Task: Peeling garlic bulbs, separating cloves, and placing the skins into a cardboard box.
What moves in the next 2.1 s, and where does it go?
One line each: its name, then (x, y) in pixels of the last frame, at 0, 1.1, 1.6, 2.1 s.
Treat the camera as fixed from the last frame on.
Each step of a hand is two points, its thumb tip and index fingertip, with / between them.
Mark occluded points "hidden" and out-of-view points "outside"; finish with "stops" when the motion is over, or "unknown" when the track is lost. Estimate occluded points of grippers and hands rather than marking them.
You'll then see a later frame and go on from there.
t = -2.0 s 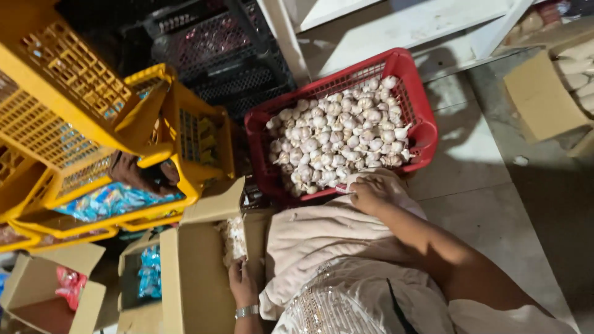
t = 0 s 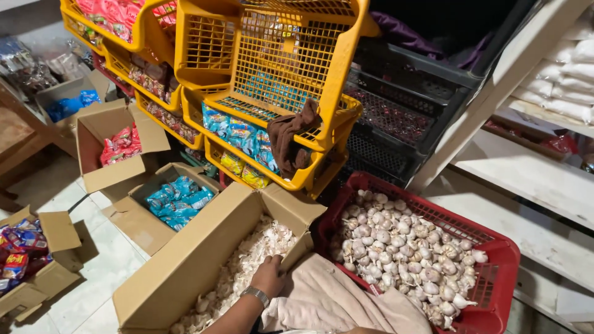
long cardboard box of garlic skins: (221, 264) (237, 265) (246, 271) (246, 271)
left hand: (283, 273)/(281, 260) (288, 284)/(284, 274) (234, 304)/(234, 298) (238, 321)/(239, 313)

